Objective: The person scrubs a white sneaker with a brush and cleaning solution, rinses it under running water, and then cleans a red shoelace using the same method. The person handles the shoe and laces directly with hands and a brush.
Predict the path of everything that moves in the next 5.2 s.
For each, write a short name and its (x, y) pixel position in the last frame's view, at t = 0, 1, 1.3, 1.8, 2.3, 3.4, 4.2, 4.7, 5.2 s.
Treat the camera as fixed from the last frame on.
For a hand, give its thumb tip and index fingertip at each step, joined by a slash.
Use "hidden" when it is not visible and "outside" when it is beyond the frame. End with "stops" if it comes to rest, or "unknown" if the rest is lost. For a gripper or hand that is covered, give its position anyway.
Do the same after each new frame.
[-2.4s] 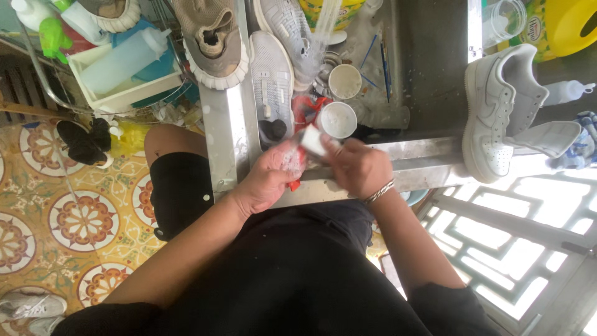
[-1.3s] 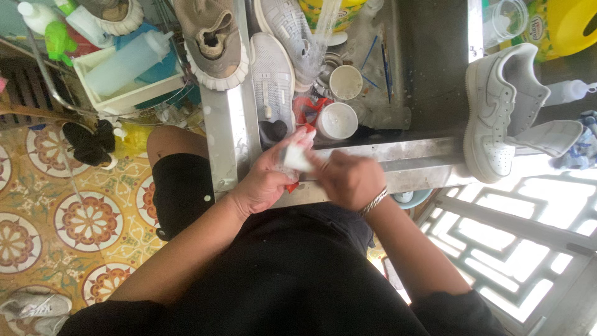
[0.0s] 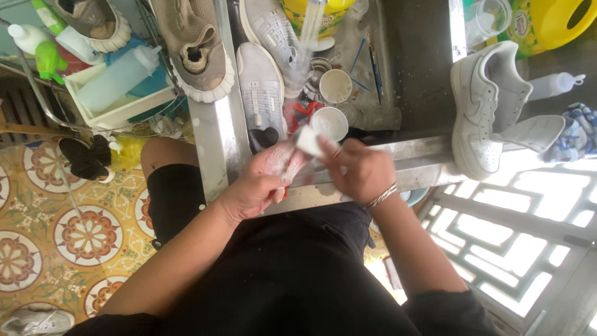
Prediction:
white scrub brush: (311, 143) (337, 130) (347, 125) (334, 144) (323, 159) (311, 169) (313, 158) (366, 90) (359, 59)
red flat shoelace: (290, 163) (299, 149) (298, 150) (303, 144) (316, 147) (316, 147) (316, 140) (300, 131) (309, 88)
left hand: (290, 180)/(303, 139) (300, 170)/(299, 118) (302, 172)/(296, 118) (309, 151)/(314, 99) (313, 179)/(330, 120) (310, 187)/(326, 125) (309, 190)/(324, 123) (300, 143)/(307, 86) (313, 72)/(316, 29)
right hand: (320, 167)/(314, 142) (321, 149)/(320, 149) (306, 148)/(317, 148) (316, 171)/(327, 150) (339, 167)/(335, 143) (339, 169)/(329, 148) (332, 169)/(328, 142) (366, 112)/(372, 96) (367, 67)/(347, 80)

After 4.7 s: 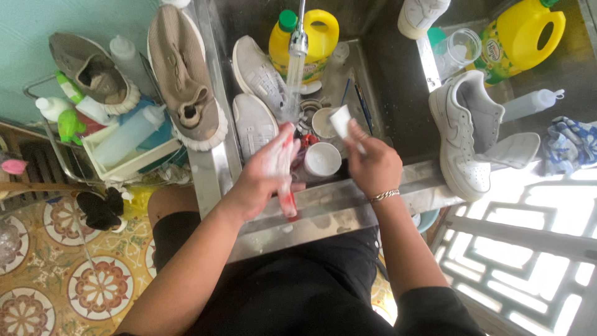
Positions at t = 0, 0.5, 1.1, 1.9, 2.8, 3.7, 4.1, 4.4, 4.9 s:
white scrub brush: (343, 125) (338, 96) (335, 93) (334, 76) (335, 102) (305, 119) (308, 118) (312, 112) (304, 123)
red flat shoelace: (285, 168) (295, 125) (301, 109) (302, 85) (297, 119) (294, 129) stops
left hand: (286, 179)/(288, 128) (297, 111)/(297, 73) (297, 81)/(292, 61) (279, 60)/(270, 52) (301, 127)/(307, 102) (281, 108)/(306, 100) (246, 97)/(309, 103) (244, 98)/(312, 107) (243, 98)/(305, 102)
right hand: (346, 144)/(349, 130) (346, 102)/(330, 115) (309, 118)/(313, 111) (311, 102)/(324, 88) (333, 115)/(344, 94) (317, 132)/(311, 114) (318, 130)/(313, 111) (320, 130)/(315, 111) (316, 134)/(310, 114)

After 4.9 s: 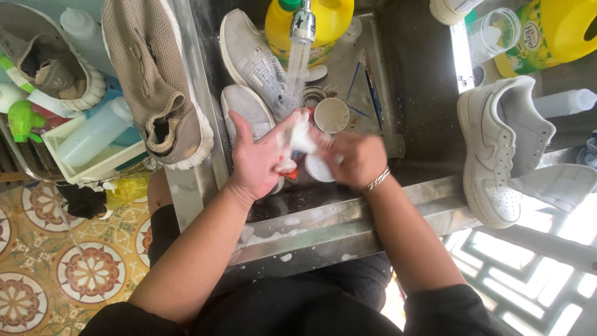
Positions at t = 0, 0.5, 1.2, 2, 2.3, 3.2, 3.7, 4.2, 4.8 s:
white scrub brush: (304, 138) (295, 151) (339, 91) (330, 97) (351, 91) (315, 110) (306, 129) (323, 109) (345, 103)
red flat shoelace: (290, 152) (296, 134) (301, 126) (296, 120) (303, 120) (298, 135) (303, 121) (303, 130) (303, 129)
left hand: (226, 112)/(306, 109) (225, 112)/(304, 108) (245, 86)/(301, 90) (296, 90)/(283, 63) (304, 112)/(299, 105) (288, 150)/(305, 108) (293, 148)/(308, 110) (292, 150)/(306, 114) (298, 143)/(306, 112)
right hand: (318, 151)/(311, 128) (317, 153)/(309, 132) (340, 113)/(346, 98) (297, 131)/(302, 125) (307, 116)/(328, 117) (321, 138)/(317, 123) (328, 133)/(326, 127) (329, 129)/(328, 113) (333, 115)/(332, 126)

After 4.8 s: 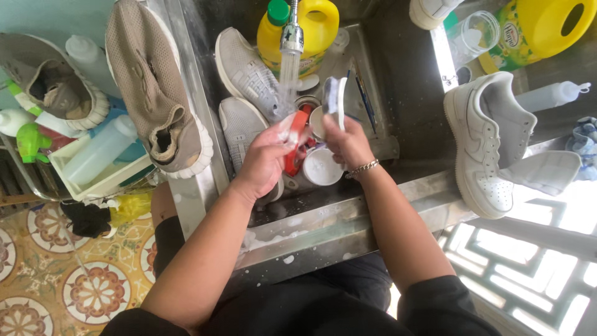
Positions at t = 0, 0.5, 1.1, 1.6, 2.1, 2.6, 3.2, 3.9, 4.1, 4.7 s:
white scrub brush: (336, 104) (411, 93) (311, 122) (311, 124) (319, 109) (318, 116) (322, 160) (303, 123) (301, 126) (309, 116)
red flat shoelace: (297, 131) (337, 117) (301, 146) (303, 143) (301, 138) (302, 141) (297, 143) (297, 148) stops
left hand: (293, 145)/(298, 115) (313, 155)/(325, 144) (296, 144)/(306, 128) (296, 147)/(307, 127) (297, 152)/(306, 124) (298, 155)/(307, 127) (293, 137)/(295, 114) (293, 140)/(299, 129) stops
right hand: (325, 116)/(325, 127) (364, 94)/(385, 102) (324, 140)/(323, 125) (323, 138)/(321, 115) (327, 132)/(327, 119) (325, 138)/(329, 136) (325, 169)/(337, 163) (316, 141)/(312, 120) stops

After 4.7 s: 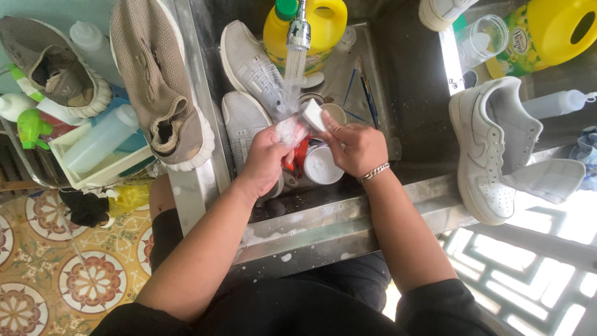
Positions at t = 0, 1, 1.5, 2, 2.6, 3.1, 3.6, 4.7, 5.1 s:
white scrub brush: (314, 117) (359, 93) (362, 93) (369, 99) (418, 102) (422, 119) (441, 155) (321, 185) (381, 186)
red flat shoelace: (298, 147) (299, 131) (299, 127) (320, 120) (346, 133) (348, 157) (342, 196) (259, 237) (300, 246)
left hand: (295, 142)/(304, 126) (296, 109)/(299, 89) (296, 84)/(301, 82) (317, 134)/(320, 111) (301, 177)/(302, 164) (304, 213)/(301, 194) (270, 260)/(266, 241) (230, 261)/(255, 251) (279, 276)/(294, 248)
right hand: (320, 142)/(317, 117) (362, 104)/(371, 92) (354, 105)/(352, 128) (341, 113)/(351, 113) (386, 100)/(402, 105) (387, 121)/(405, 123) (404, 151)/(419, 153) (291, 221)/(286, 200) (325, 215)/(338, 210)

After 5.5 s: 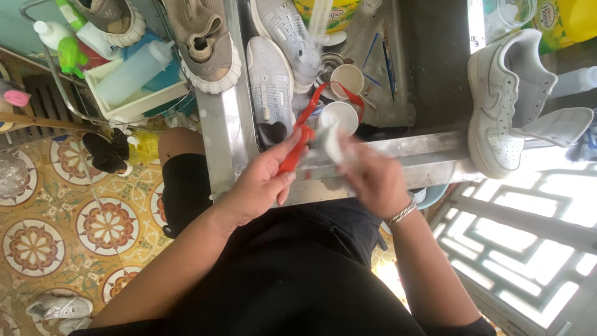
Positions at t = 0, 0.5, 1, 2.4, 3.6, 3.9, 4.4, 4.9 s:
white scrub brush: (332, 142) (319, 140) (324, 140) (323, 141) (361, 119) (335, 130) (452, 63) (323, 149)
red flat shoelace: (297, 149) (298, 159) (298, 158) (299, 157) (311, 149) (304, 165) (341, 134) (295, 154)
left hand: (293, 175)/(303, 131) (297, 184)/(307, 137) (292, 188)/(307, 130) (297, 195)/(316, 139) (249, 131)/(311, 138) (281, 133)/(320, 143) (291, 173)/(300, 174) (292, 173)/(303, 149)
right hand: (339, 167)/(346, 130) (322, 171)/(317, 141) (326, 174)/(318, 143) (324, 180)/(318, 147) (349, 140)/(361, 110) (327, 161)/(326, 144) (412, 86)/(422, 79) (333, 172)/(336, 139)

